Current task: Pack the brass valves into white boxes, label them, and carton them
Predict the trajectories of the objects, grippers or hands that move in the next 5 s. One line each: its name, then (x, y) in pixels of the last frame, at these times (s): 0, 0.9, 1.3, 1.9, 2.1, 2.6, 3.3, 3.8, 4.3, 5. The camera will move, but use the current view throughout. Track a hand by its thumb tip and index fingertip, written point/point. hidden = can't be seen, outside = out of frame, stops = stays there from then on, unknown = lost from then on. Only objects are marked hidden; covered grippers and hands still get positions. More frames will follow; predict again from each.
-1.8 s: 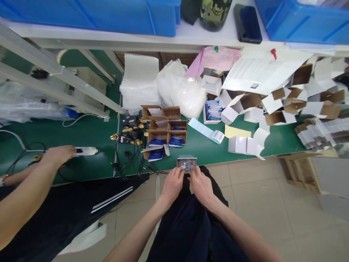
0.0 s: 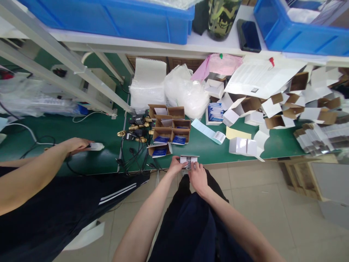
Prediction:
white cardboard box: (189, 162) (192, 167) (190, 164) (190, 166) (190, 164) (208, 161) (212, 159) (207, 159) stops
bubble-wrapped brass valve: (189, 163) (189, 164) (189, 165) (190, 168) hidden hidden hidden hidden hidden (220, 159)
left hand: (185, 159)/(183, 157) (181, 168)/(191, 163) (187, 160)/(186, 158) (187, 175)/(188, 173) (194, 171)/(196, 164) (214, 166)/(212, 161) (223, 162)/(220, 155) (221, 162)/(218, 155) (219, 160)/(216, 156) (219, 162)/(219, 159)
right hand: (191, 171)/(192, 162) (199, 171)/(194, 166) (194, 168)/(195, 162) (199, 161)/(201, 160) (199, 163)/(200, 161) (218, 159)/(216, 158) (223, 156)/(221, 154) (220, 158)/(220, 157) (222, 169)/(219, 153) (219, 162)/(216, 152)

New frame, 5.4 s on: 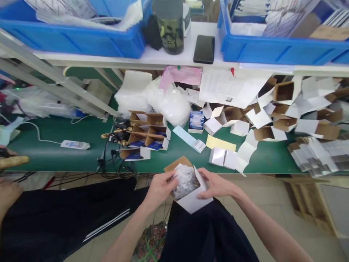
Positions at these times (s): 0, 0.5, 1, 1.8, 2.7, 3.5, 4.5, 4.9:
white cardboard box: (192, 191) (220, 168) (228, 157) (231, 156) stops
bubble-wrapped brass valve: (184, 180) hidden hidden (256, 191) (217, 207) (218, 241) (230, 224) (234, 233)
right hand: (201, 197)/(196, 175) (225, 185)/(227, 161) (231, 165)/(234, 148) (265, 179)/(249, 166) (276, 214)/(257, 194) (261, 233)/(259, 237) (297, 211)/(252, 207) (268, 228)/(235, 210)

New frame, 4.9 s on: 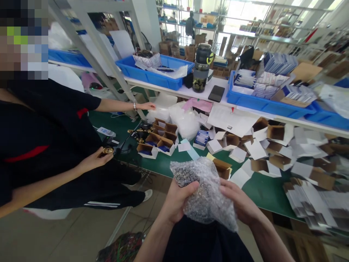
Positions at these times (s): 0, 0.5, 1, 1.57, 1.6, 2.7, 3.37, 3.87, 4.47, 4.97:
bubble-wrapped brass valve: (204, 192) (196, 186) (195, 186) (194, 182) (194, 182) (208, 201) (232, 181) (215, 175) stops
left hand: (196, 183)/(187, 167) (197, 184)/(185, 167) (202, 181)/(191, 170) (192, 181)/(197, 174) (192, 180)/(197, 173) (211, 208)/(207, 181) (218, 170)/(213, 163) (212, 169)/(211, 164) (212, 171)/(212, 166) (214, 171)/(210, 167)
right hand: (221, 186)/(208, 181) (213, 182)/(205, 178) (209, 189)/(204, 177) (196, 206)/(186, 187) (195, 210)/(185, 191) (227, 231)/(209, 185) (232, 185)/(241, 172) (219, 176)/(220, 166) (217, 172)/(219, 167) (219, 176)/(218, 173)

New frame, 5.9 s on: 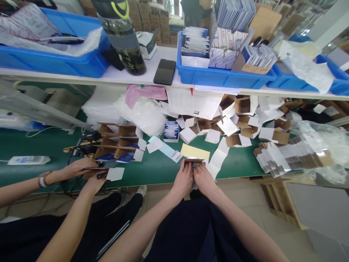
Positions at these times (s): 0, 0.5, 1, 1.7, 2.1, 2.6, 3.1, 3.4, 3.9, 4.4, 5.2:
white cardboard box: (194, 164) (193, 167) (194, 167) (194, 167) (194, 167) (194, 170) (193, 169) (193, 170) (193, 167) (192, 168) (194, 174)
blue and white leaflet: (154, 146) (154, 146) (156, 147) (198, 183) (199, 167) (198, 167) (194, 168) (192, 169) (190, 167) (190, 167) hidden
left hand: (193, 175)/(196, 167) (163, 163)/(160, 158) (158, 149)/(155, 144) (191, 184)/(194, 181) (198, 171)/(201, 163) (194, 174)/(197, 166) (194, 175)/(196, 166) (194, 177)/(196, 168) (192, 179)/(194, 169) (194, 179)/(199, 172) (184, 177)/(195, 174)
right hand: (197, 173)/(193, 168) (197, 179)/(193, 175) (200, 204)/(197, 201) (202, 182)/(198, 178) (209, 170)/(203, 167) (209, 169)/(202, 165) (201, 170)/(198, 166) (196, 171)/(197, 169) (193, 169)/(194, 168) (200, 180)/(197, 169) (206, 179)/(201, 175)

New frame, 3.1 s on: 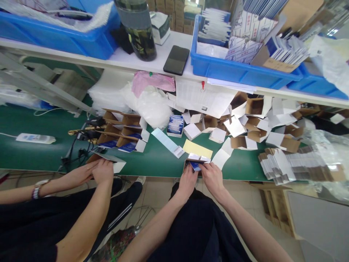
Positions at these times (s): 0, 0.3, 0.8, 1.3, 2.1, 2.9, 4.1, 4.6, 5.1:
white cardboard box: (194, 167) (194, 167) (194, 165) (194, 166) (194, 172) (196, 170) (178, 164) (175, 161) (169, 162)
closed white box: (204, 159) (204, 159) (204, 159) (204, 159) (204, 159) (204, 159) (202, 163) (197, 169) (199, 168)
left hand: (194, 173)/(198, 165) (195, 175)/(197, 167) (192, 177)/(196, 167) (195, 178)/(200, 171) (184, 174)/(197, 172) (195, 179)/(203, 171) (178, 168)/(176, 159) (175, 167)/(172, 155) (189, 169)/(191, 160)
right hand: (203, 169)/(200, 165) (197, 169)/(198, 168) (194, 167)/(196, 166) (201, 179)/(199, 168) (207, 179)/(202, 174) (205, 178)/(202, 173) (200, 165)/(210, 156) (202, 168)/(204, 168) (194, 170)/(198, 167)

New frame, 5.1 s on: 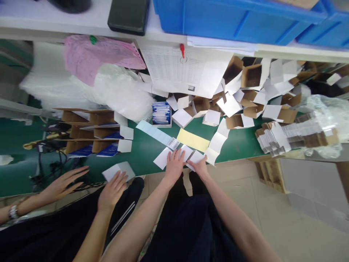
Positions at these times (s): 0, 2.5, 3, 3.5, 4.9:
closed white box: (196, 159) (212, 157) stops
yellow sticker sheet: (193, 140) (189, 140) (205, 146) (234, 234) outside
right hand: (191, 160)/(195, 157) (196, 140)/(197, 135) (216, 143)/(211, 146) (263, 190)/(268, 203) outside

